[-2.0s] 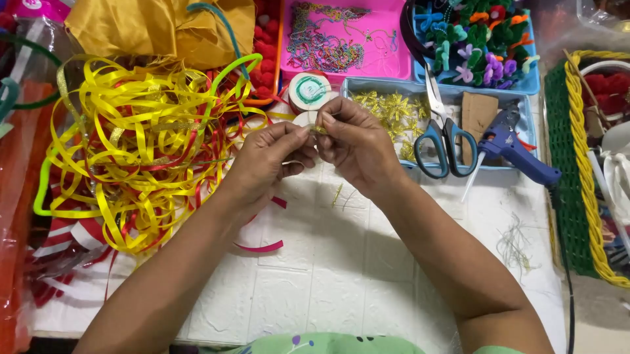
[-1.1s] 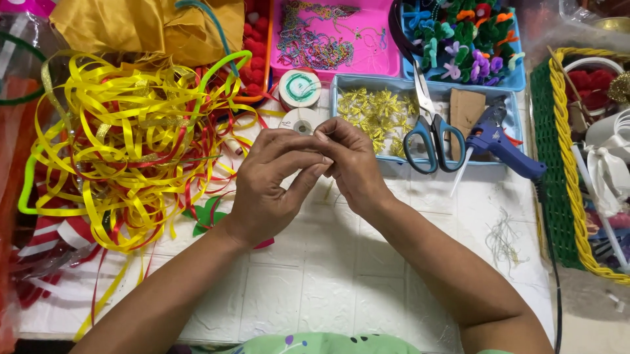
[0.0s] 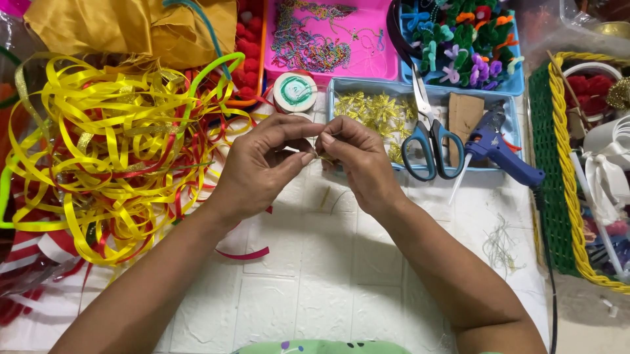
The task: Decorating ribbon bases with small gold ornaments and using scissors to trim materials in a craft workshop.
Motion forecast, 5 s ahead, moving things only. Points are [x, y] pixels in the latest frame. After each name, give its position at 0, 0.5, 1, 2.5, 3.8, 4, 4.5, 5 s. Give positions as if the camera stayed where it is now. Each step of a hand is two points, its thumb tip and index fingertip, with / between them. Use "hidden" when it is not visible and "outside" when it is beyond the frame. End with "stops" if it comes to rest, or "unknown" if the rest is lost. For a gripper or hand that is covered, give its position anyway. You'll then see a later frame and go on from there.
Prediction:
small gold ribbon bow with thin tie thread: [322, 157] [324, 163] [310, 155] [324, 171] [298, 174] [291, 160] [295, 159] [299, 155]
left hand: [308, 155]/[317, 127] [309, 156]/[317, 131] [291, 142]/[314, 125] [312, 151]/[320, 154] [310, 155]/[314, 150] [302, 139]/[307, 137] [300, 137]/[300, 129] [297, 141]/[296, 128]
right hand: [323, 135]/[320, 141] [322, 137]/[318, 143] [332, 139]/[323, 145] [317, 142]/[314, 153] [306, 127]/[305, 133] [308, 130]/[293, 125] [314, 128]/[312, 138] [312, 131]/[300, 128]

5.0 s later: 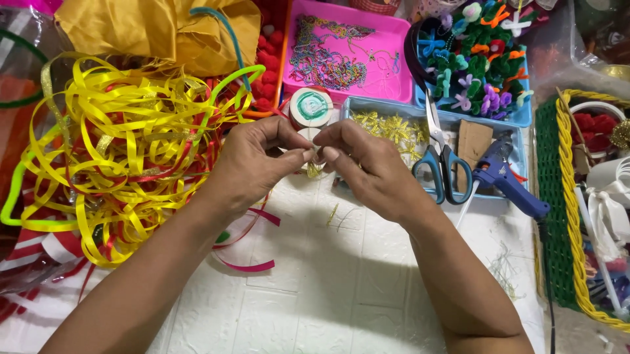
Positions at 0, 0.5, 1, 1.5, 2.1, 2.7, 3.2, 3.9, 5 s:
small gold ribbon bow with thin tie thread: [313, 170] [312, 165] [313, 162] [319, 146] [326, 157] [322, 160] [314, 152] stops
left hand: [311, 156]/[310, 143] [306, 153]/[313, 149] [308, 142]/[311, 150] [300, 143]/[304, 149] [310, 150]/[315, 160] [312, 152]/[309, 155] [310, 148]/[299, 147] stops
right hand: [329, 149]/[317, 145] [323, 164]/[307, 131] [317, 158]/[305, 150] [322, 153]/[313, 148] [322, 158]/[315, 149] [327, 161]/[316, 159] [340, 143]/[324, 141] [336, 144]/[317, 141] [331, 149]/[323, 159]

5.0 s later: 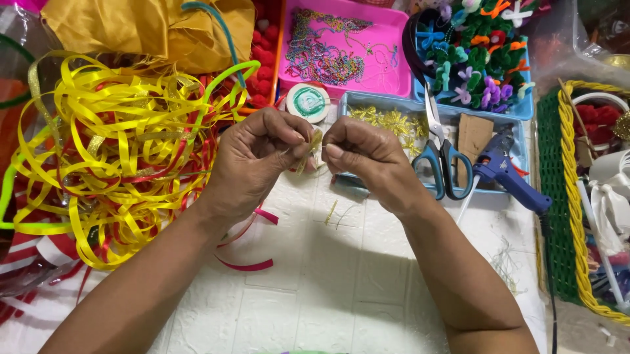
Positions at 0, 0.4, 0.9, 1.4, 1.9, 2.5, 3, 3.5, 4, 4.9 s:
small gold ribbon bow with thin tie thread: [310, 148] [316, 147] [315, 150] [318, 151] [325, 167] [324, 162] [315, 181] [319, 188] [312, 200] [316, 196]
left hand: [308, 148]/[300, 142] [302, 148]/[285, 142] [298, 141]/[288, 137] [301, 141]/[293, 139] [313, 159]/[306, 154] [304, 140]/[292, 136] [309, 145]/[297, 139] [319, 157]/[311, 150] [314, 180]/[328, 177] [314, 165]/[316, 160]
right hand: [329, 147]/[322, 157] [330, 148]/[330, 155] [341, 143]/[340, 148] [339, 138]/[342, 146] [338, 148]/[344, 152] [343, 139]/[343, 144] [338, 143]/[339, 157] [340, 150]/[345, 158] [324, 164]/[335, 166] [333, 149]/[331, 158]

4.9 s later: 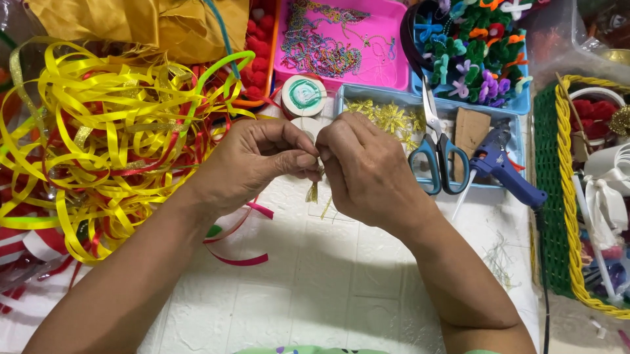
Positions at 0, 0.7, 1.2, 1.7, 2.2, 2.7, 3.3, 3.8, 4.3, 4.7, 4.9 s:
small gold ribbon bow with thin tie thread: [312, 192] [311, 167] [299, 152] [304, 157] [311, 165] [315, 167] [326, 177] [325, 165] [313, 183] [309, 191] [311, 197]
left hand: [310, 160]/[312, 155] [302, 151]/[303, 143] [289, 137]/[292, 138] [304, 138]/[301, 146] [305, 138]/[302, 144] [304, 153]/[293, 149] [306, 162]/[294, 160] [299, 148]/[278, 147] [316, 150]/[291, 137] [323, 165]/[323, 158] [327, 177]/[333, 168]
right hand: [329, 143]/[327, 152] [316, 157]/[307, 127] [313, 149]/[315, 154] [307, 145]/[306, 137] [329, 136]/[322, 148] [342, 138]/[339, 136] [345, 151]/[344, 156] [356, 141]/[350, 144] [333, 144]/[340, 154] [340, 152]/[342, 158] [333, 153]/[338, 160]

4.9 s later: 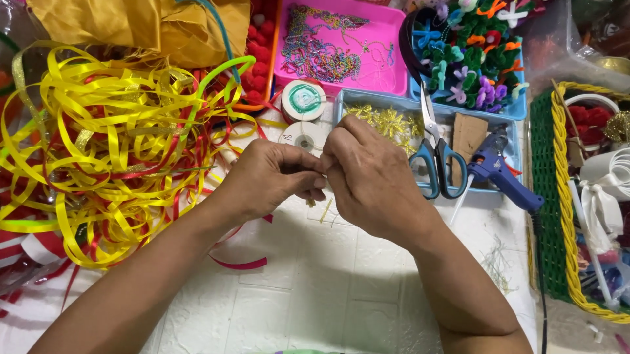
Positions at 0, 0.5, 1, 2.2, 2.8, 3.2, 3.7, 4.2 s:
small gold ribbon bow with thin tie thread: [310, 201] [295, 167] [290, 165] [290, 175] [289, 202] [290, 189] [295, 193] [298, 168]
left hand: [326, 180]/[332, 172] [291, 136]/[297, 126] [293, 138]/[297, 126] [297, 151]/[301, 139] [304, 182]/[307, 179] [293, 161]/[297, 151] [305, 165]/[306, 154] [304, 150]/[301, 135]
right hand: [332, 157]/[336, 164] [327, 147]/[314, 148] [317, 154]/[324, 168] [319, 143]/[323, 155] [306, 161]/[311, 168] [308, 152]/[292, 142] [313, 155]/[306, 163] [314, 154]/[310, 160]

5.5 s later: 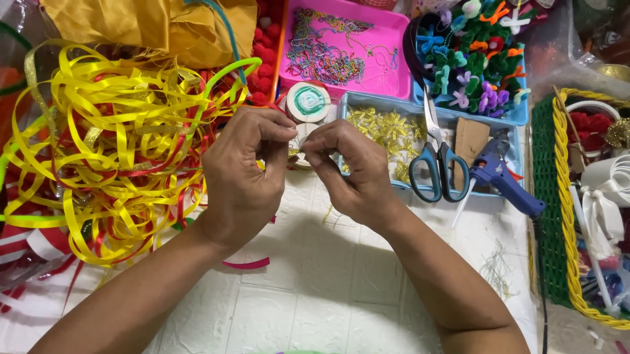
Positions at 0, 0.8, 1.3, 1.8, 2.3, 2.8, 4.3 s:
small gold ribbon bow with thin tie thread: [294, 156] [317, 169] [327, 165] [337, 173] [345, 183] [322, 180] [313, 167]
left hand: [279, 134]/[288, 138] [305, 144]/[302, 155] [315, 158]/[298, 157] [312, 156]/[292, 154] [316, 164]/[300, 166] [312, 145]/[299, 141] [322, 150]/[315, 131]
right hand: [311, 151]/[308, 152] [324, 144]/[321, 149] [341, 143]/[342, 143] [342, 143]/[342, 144] [342, 147]/[340, 151] [340, 143]/[339, 150] [332, 144]/[338, 152]

